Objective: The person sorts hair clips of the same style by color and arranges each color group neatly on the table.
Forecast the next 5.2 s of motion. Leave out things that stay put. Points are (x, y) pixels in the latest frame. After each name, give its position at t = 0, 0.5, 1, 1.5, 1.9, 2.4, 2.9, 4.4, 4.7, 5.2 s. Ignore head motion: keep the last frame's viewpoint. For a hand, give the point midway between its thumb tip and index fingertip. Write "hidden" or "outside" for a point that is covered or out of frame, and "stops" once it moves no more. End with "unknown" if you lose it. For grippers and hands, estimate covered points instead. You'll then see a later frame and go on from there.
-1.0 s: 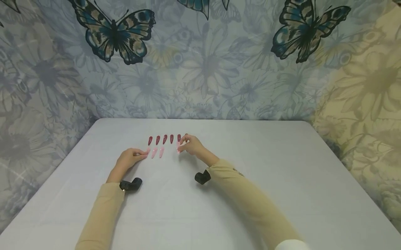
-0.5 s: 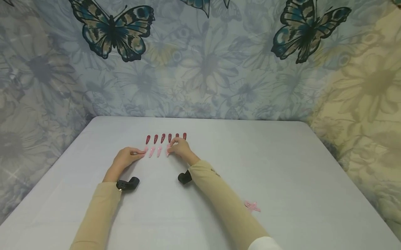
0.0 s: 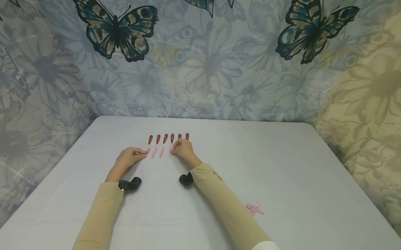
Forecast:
pink hair clip: (254, 210) (254, 210) (254, 210) (254, 210) (254, 210) (254, 210) (252, 210) (187, 154) (180, 151) (179, 151)
right hand: (178, 151) (177, 150) (178, 147) (203, 144) (236, 158) (259, 204) (258, 210) (193, 150) (186, 148) (186, 149)

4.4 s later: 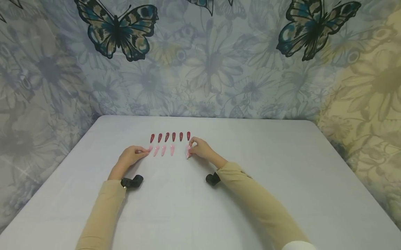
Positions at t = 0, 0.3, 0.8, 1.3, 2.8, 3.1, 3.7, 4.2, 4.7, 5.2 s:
pink hair clip: (189, 152) (181, 149) stops
pink hair clip: (256, 206) (256, 206) (256, 206) (256, 206) (256, 206) (256, 206) (253, 204) (255, 197) (244, 160) (214, 153)
right hand: (194, 149) (187, 147) (188, 148) (187, 147) (255, 173) (264, 182) (259, 203) (259, 195) (249, 159) (220, 153)

